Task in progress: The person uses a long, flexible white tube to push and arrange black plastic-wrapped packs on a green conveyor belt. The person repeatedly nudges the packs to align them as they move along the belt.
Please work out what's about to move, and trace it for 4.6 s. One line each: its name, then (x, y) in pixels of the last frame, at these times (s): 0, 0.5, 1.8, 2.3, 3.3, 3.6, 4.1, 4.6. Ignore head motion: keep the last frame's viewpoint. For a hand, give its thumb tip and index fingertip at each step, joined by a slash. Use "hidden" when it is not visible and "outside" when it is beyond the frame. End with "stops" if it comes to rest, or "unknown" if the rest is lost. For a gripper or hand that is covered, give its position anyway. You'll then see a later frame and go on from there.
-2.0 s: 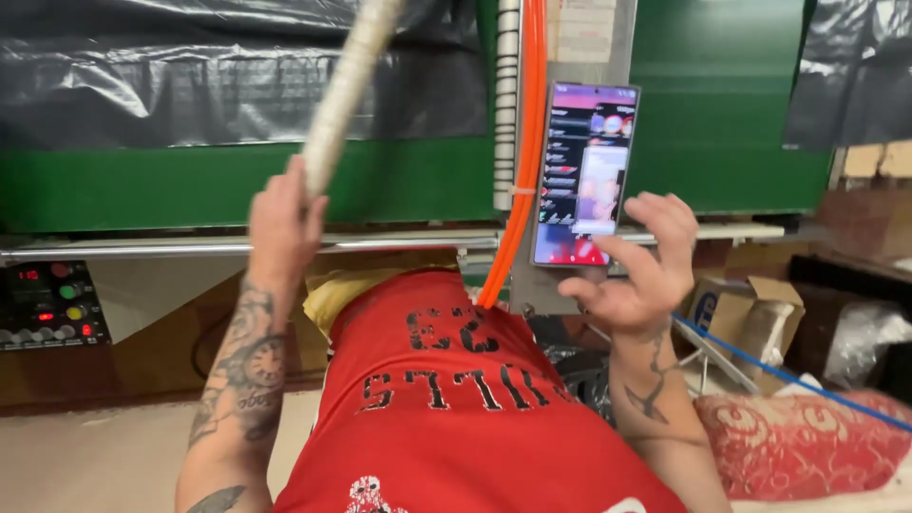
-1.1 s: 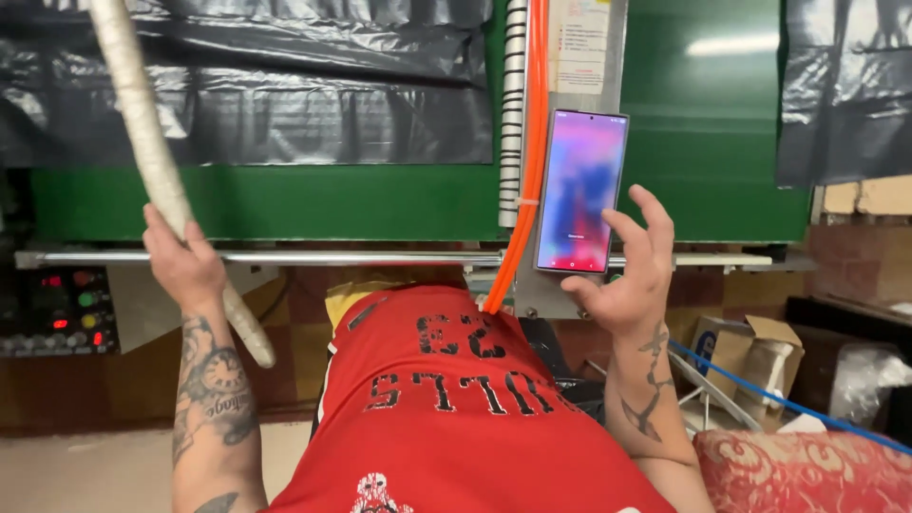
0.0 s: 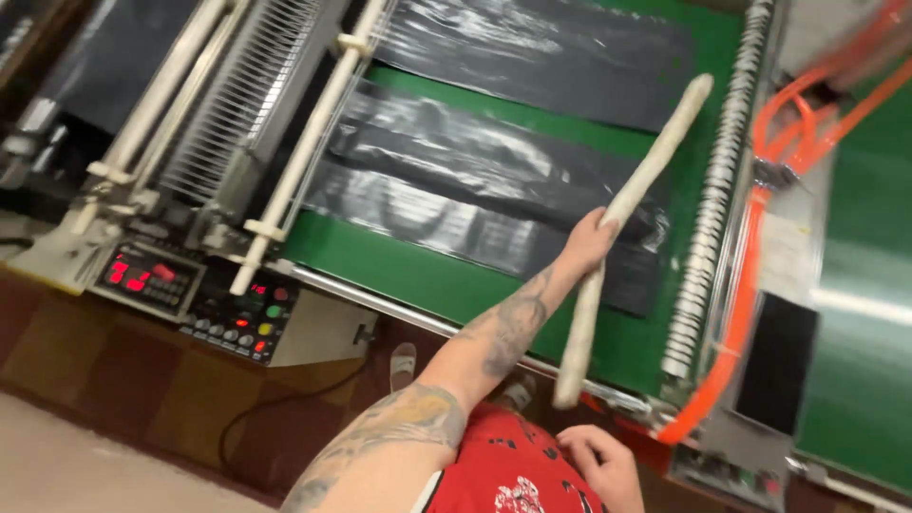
long white tube: (624, 204) (354, 145) (574, 184) (493, 115) (624, 157) (478, 139) (379, 113) (511, 114)
black plastic bag stack: (484, 192) (484, 192) (484, 192) (484, 192) (484, 192) (484, 192) (484, 192) (463, 177)
black plastic bag stack: (534, 57) (534, 57) (534, 57) (534, 57) (534, 57) (534, 57) (534, 57) (528, 24)
left hand: (614, 221)/(606, 209) (354, 213)/(361, 185) (341, 239)/(337, 239) (354, 243)/(346, 249) (351, 237)/(342, 244) (336, 240)/(328, 251) (351, 245)/(357, 253) (342, 247)/(347, 255)
right hand: (574, 437)/(560, 449) (385, 326)/(406, 305) (519, 296)/(517, 275) (439, 245)/(451, 219) (573, 254)/(570, 257) (441, 286)/(451, 262) (403, 247)/(408, 225) (478, 239)/(493, 237)

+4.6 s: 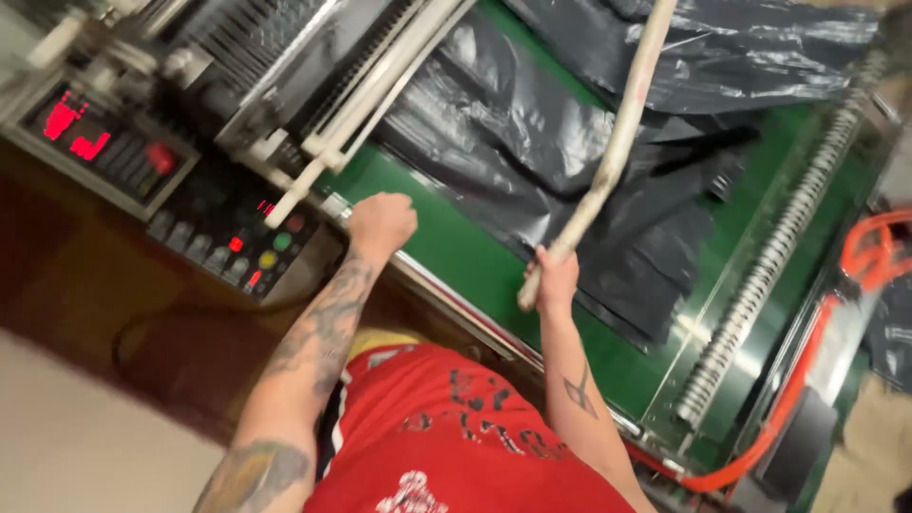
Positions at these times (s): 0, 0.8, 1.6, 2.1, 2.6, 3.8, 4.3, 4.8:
long white tube: (624, 135) (628, 192) (579, 125) (677, 249) (599, 118) (692, 249) (582, 116) (530, 72)
black plastic bag stack: (549, 178) (555, 191) (567, 197) (582, 206) stops
black plastic bag stack: (684, 50) (646, 72) (654, 60) (665, 60) stops
right hand: (538, 246)/(549, 246) (539, 306)/(550, 283) (515, 239)/(521, 236) (607, 310)/(602, 310) (536, 287)/(556, 267) (614, 293)/(609, 295) (521, 274)/(530, 265) (487, 212)/(497, 205)

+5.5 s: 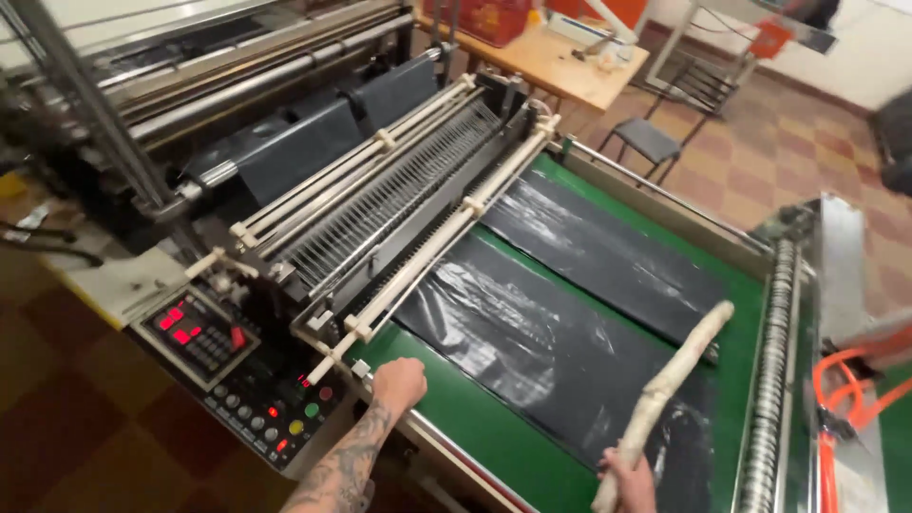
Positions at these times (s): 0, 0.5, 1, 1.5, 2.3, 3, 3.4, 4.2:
long white tube: (664, 388) (532, 282) (520, 290) (681, 403) (596, 318) (627, 371) (652, 390) (510, 259)
black plastic bag stack: (556, 363) (556, 363) (556, 363) (556, 363) (556, 363) (543, 345) outside outside
black plastic bag stack: (606, 259) (606, 259) (606, 259) (606, 259) (606, 259) (603, 234) (603, 245) (603, 245)
right hand: (606, 451)/(617, 442) (511, 406)/(520, 401) (483, 367)/(495, 356) (608, 460)/(623, 466) (530, 442)/(538, 426) (581, 448)/(595, 453) (598, 469)/(609, 457) (487, 378)/(498, 358)

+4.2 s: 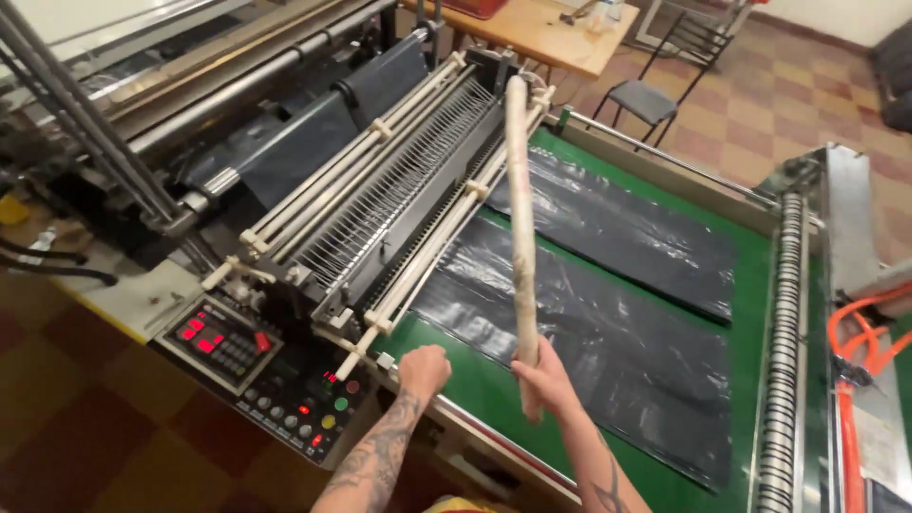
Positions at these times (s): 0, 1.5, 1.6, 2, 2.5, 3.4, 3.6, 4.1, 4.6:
long white tube: (523, 245) (505, 280) (495, 274) hidden hidden (599, 314) (575, 307) (504, 287) (500, 253)
right hand: (511, 365)/(519, 344) (540, 469)/(571, 482) (546, 478)/(578, 497) outside outside (585, 508)/outside outside/(633, 487) (610, 374)/(662, 308) (494, 374)/(503, 346)

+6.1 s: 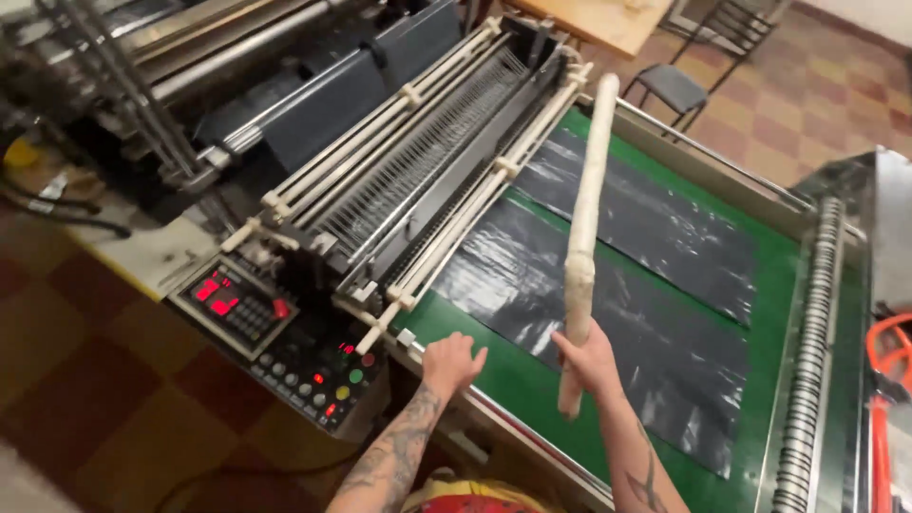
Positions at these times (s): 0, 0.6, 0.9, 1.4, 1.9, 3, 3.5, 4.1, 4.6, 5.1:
long white tube: (583, 242) (687, 332) (714, 372) (614, 257) (546, 229) (563, 242) (520, 230) (731, 359) (633, 263) (523, 213)
black plastic bag stack: (591, 328) (593, 317) (591, 308) (591, 308) (591, 308) (591, 308) (591, 308) (563, 305) (624, 298) (624, 298)
black plastic bag stack: (641, 228) (636, 218) (642, 211) (642, 211) (642, 211) (642, 211) (642, 211) (643, 212) (662, 204) (662, 204)
left hand: (487, 348)/(465, 347) (484, 349)/(464, 351) (483, 347)/(465, 345) (468, 351)/(461, 355) (467, 350)/(464, 357) (462, 352)/(453, 366) (459, 350)/(452, 367) (448, 350)/(435, 367) (466, 348)/(457, 359) (468, 351)/(463, 358)
right hand: (548, 329)/(563, 329) (636, 373)/(650, 381) (639, 431)/(645, 432) (554, 365)/(568, 348) (514, 337)/(524, 330) (547, 377)/(556, 351) (529, 350)/(539, 325) (667, 439)/(675, 443) (596, 373)/(610, 357) (537, 359)/(549, 334)

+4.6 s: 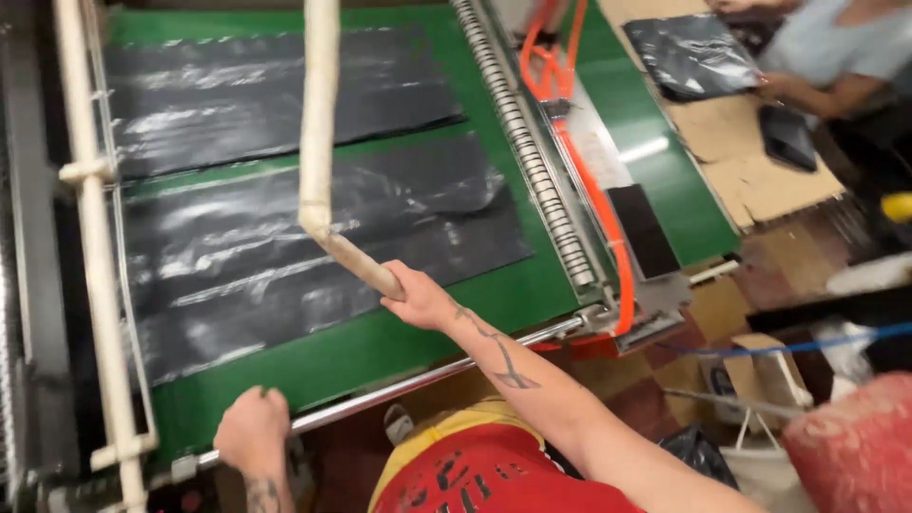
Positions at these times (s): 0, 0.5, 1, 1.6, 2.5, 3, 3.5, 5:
long white tube: (316, 178) (146, 245) (461, 178) (341, 198) (366, 189) (453, 191) (215, 209) (294, 184)
black plastic bag stack: (321, 245) (321, 245) (320, 254) (317, 254) (321, 249) (321, 266) stops
black plastic bag stack: (278, 97) (278, 97) (273, 93) (283, 93) (270, 109) (263, 121) stops
left hand: (269, 397)/(274, 409) (275, 394)/(281, 399) (268, 405)/(274, 428) (267, 402)/(272, 417) (269, 397)/(275, 405) stops
right hand: (385, 300)/(383, 274) (328, 348)/(317, 315) (468, 281)/(479, 271) (412, 321)/(410, 296) (401, 294)/(417, 267) (452, 287)/(462, 268) (334, 335)/(336, 311) (361, 304)/(368, 283)

